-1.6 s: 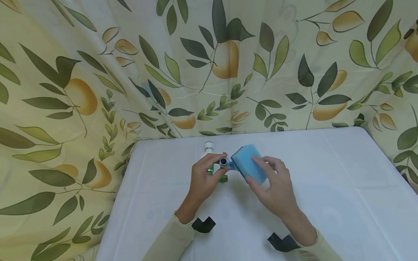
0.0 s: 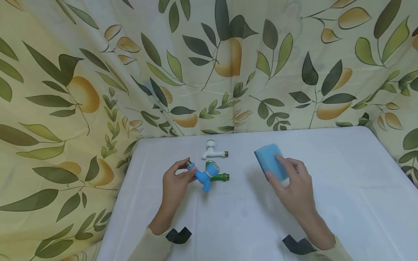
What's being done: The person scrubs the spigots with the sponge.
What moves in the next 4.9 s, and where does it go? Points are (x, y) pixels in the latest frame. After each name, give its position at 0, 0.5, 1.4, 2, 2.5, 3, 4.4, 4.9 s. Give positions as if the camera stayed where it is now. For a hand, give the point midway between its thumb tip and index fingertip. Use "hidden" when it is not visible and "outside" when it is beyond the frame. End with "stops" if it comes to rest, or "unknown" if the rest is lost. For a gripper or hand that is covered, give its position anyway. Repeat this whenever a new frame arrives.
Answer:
blue sponge: (272, 162) (273, 164) (275, 165) (275, 165) (274, 165) (274, 165) (273, 165) (260, 168)
blue spigot: (203, 176) (187, 178) (184, 178) stops
green spigot: (218, 177) (218, 177) (218, 177) (218, 177) (218, 177) (218, 177) (223, 173) (228, 175)
left hand: (201, 164) (185, 169) (183, 169) (204, 165) (216, 172) (216, 172) (226, 174) (231, 177)
right hand: (280, 165) (281, 166) (283, 167) (283, 167) (282, 167) (282, 167) (281, 168) (268, 170)

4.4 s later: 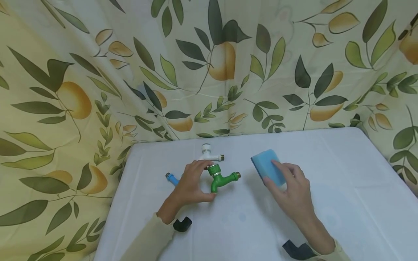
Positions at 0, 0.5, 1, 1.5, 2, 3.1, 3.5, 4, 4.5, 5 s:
blue sponge: (268, 167) (256, 170) (242, 178) (245, 174) (242, 173) (249, 171) (239, 178) (239, 177) (238, 178) (241, 176)
green spigot: (220, 179) (225, 181) (226, 177) (228, 175) (227, 175) (230, 175) (227, 171) (228, 175) stops
left hand: (222, 178) (228, 181) (234, 176) stops
right hand: (277, 170) (264, 173) (250, 180) (250, 178) (249, 179) (253, 174) (245, 180) (247, 179) stops

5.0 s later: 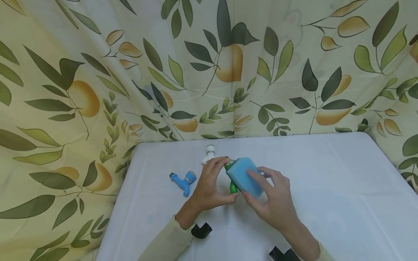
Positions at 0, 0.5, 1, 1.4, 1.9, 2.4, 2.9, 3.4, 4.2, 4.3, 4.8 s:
blue sponge: (246, 178) (253, 172) (252, 173) (251, 177) (248, 182) (249, 182) (251, 181) stops
right hand: (253, 180) (258, 177) (257, 178) (255, 181) (254, 187) (254, 187) (255, 187) (255, 184) (259, 186) (259, 186) (258, 183)

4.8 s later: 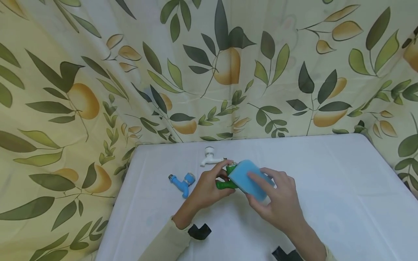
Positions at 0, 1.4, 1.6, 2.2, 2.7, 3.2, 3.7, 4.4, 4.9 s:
blue sponge: (251, 180) (246, 179) (256, 172) (251, 174) (246, 178) (244, 184) (246, 181) (251, 175) (259, 171)
green spigot: (229, 182) (228, 181) (235, 178) (233, 179) (230, 183) (236, 166) (232, 173) (234, 172) (238, 171)
right hand: (255, 184) (252, 182) (258, 177) (254, 179) (250, 182) (249, 188) (252, 186) (256, 179) (264, 176)

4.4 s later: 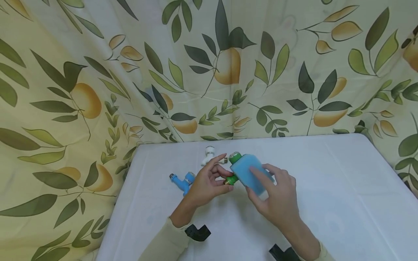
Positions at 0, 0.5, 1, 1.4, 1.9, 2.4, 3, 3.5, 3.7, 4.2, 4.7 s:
blue sponge: (251, 174) (259, 170) (262, 169) (262, 168) (259, 168) (257, 171) (263, 168) (262, 170) (254, 176) stops
green spigot: (234, 171) (239, 170) (241, 170) (242, 170) (241, 172) (240, 176) (243, 174) (240, 171) (235, 168) (231, 164) (231, 163)
left hand: (237, 171) (239, 179) (238, 177) (241, 180) (244, 184) (245, 186) (239, 183) (234, 178) (232, 175) (232, 168) (235, 168)
right hand: (256, 178) (264, 175) (266, 173) (264, 173) (262, 175) (261, 176) (268, 172) (269, 174) (264, 178) (260, 179) (259, 177)

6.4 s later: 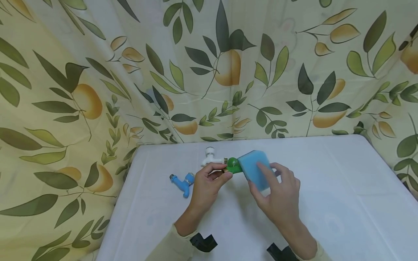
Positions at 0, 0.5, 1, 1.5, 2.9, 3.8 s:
blue sponge: (257, 170) (254, 173) (253, 175) (254, 174) (252, 178) (251, 176)
green spigot: (233, 166) (233, 170) (232, 172) (231, 174) (223, 165) (223, 164)

